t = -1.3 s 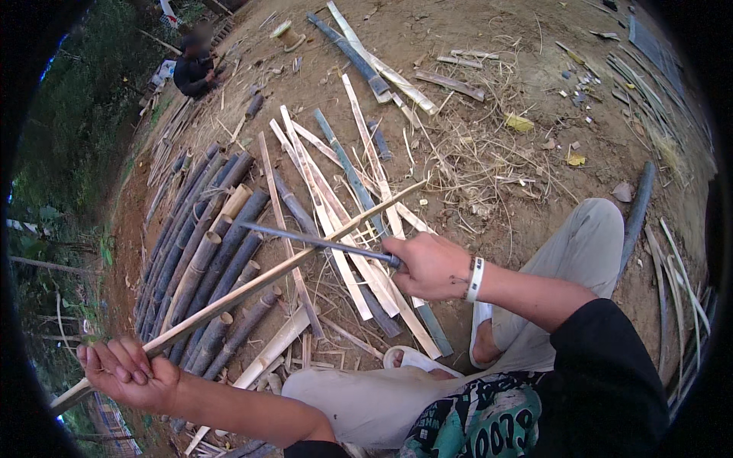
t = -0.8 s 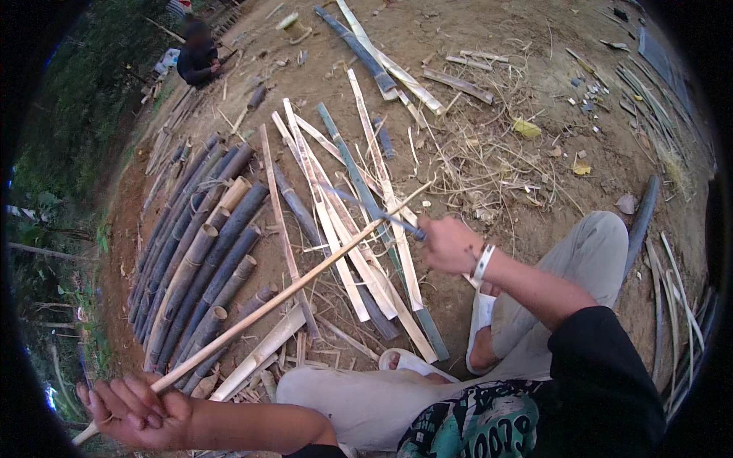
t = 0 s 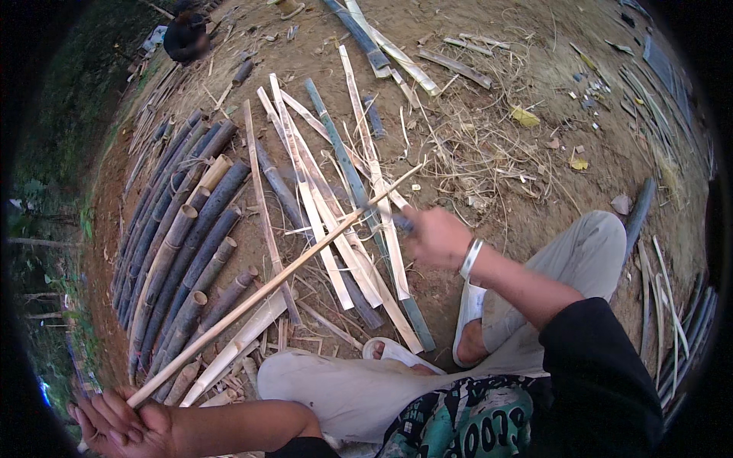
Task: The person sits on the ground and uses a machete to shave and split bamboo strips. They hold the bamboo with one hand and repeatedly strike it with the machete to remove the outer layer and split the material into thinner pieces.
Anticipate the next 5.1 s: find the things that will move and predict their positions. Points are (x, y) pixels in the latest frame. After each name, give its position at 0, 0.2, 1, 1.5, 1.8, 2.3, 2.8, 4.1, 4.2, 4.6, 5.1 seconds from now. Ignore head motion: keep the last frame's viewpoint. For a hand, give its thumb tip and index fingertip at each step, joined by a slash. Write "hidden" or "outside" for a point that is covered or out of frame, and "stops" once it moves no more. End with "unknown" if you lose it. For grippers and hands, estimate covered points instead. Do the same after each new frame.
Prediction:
machete with red handle: (376, 207) (384, 188) (438, 172) (320, 242) (396, 209) (361, 214) (443, 186) (424, 184) (391, 193) (407, 184) (402, 199)
long split bamboo strip: (281, 278) (280, 271) (257, 256) (288, 275) (308, 272) (322, 280) (307, 282) (294, 259) (291, 259) (246, 255) (248, 271)
left hand: (82, 414)/(96, 424) (78, 401)/(89, 409) (74, 355)/(81, 355) (94, 444)/(92, 433) unknown
right hand: (419, 237)/(417, 225) (432, 223)/(431, 212) (459, 199)/(460, 195) (391, 273)/(393, 257) (431, 248)/(430, 234) (412, 260)/(415, 249) (464, 216)/(467, 211) (441, 214)/(446, 213) (423, 221)/(428, 218) (419, 223)/(430, 217) (412, 220)/(422, 229)

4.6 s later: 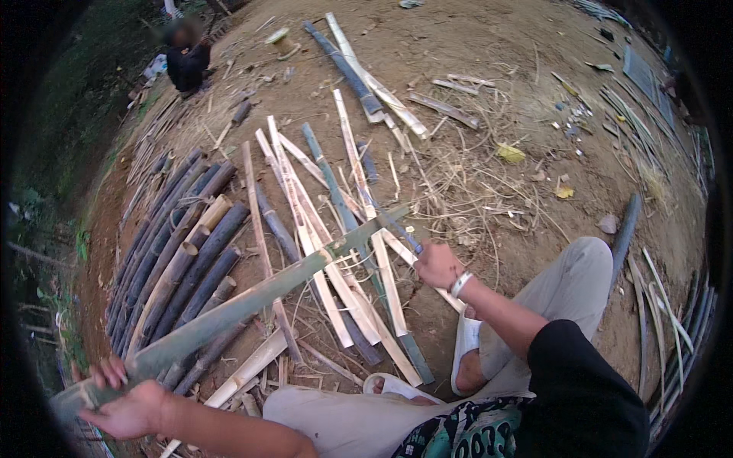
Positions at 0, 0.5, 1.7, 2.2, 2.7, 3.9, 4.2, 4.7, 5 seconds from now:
machete with red handle: (401, 230) (396, 244) (391, 226) (402, 219) (407, 222) (404, 150) (457, 150) (437, 157) (444, 158)
long split bamboo strip: (254, 298) (252, 313) (269, 286) hidden hidden (286, 265) (269, 292) (260, 301) (285, 304)
left hand: (89, 386)/(83, 369) (103, 421)/(96, 390) (91, 384)/(93, 367) unknown
right hand: (413, 266)/(423, 259) (406, 263)/(416, 271) (402, 248)/(412, 255) (415, 246)/(426, 253) (414, 241)/(423, 252) (404, 185)/(417, 206) (456, 186)/(469, 194) (443, 194)/(455, 198) (450, 197)/(463, 202)

